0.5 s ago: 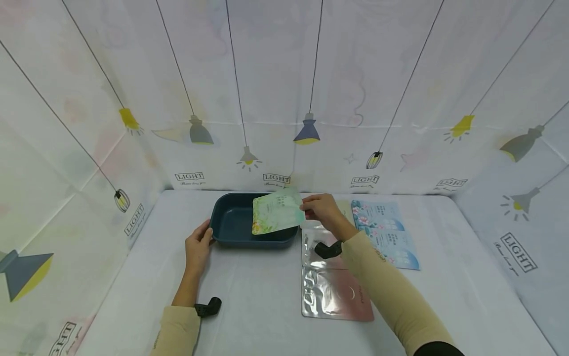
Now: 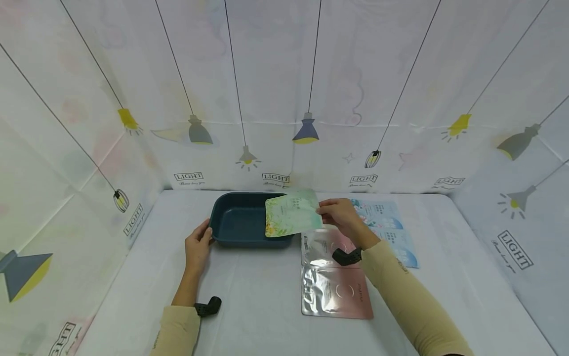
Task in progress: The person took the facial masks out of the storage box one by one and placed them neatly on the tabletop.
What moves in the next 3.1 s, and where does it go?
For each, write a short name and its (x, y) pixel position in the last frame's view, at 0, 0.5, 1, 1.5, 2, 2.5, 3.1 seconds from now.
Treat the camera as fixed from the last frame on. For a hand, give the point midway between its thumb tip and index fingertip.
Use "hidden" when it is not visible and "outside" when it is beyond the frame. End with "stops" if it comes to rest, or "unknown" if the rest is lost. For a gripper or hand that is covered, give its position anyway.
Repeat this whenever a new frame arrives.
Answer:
green floral facial mask packet: (293, 215) (313, 221) (336, 229) (356, 240) (380, 253) (397, 271) (400, 288)
right hand: (323, 207) (345, 213) (369, 222) (389, 232) (412, 246) (428, 266) (429, 281)

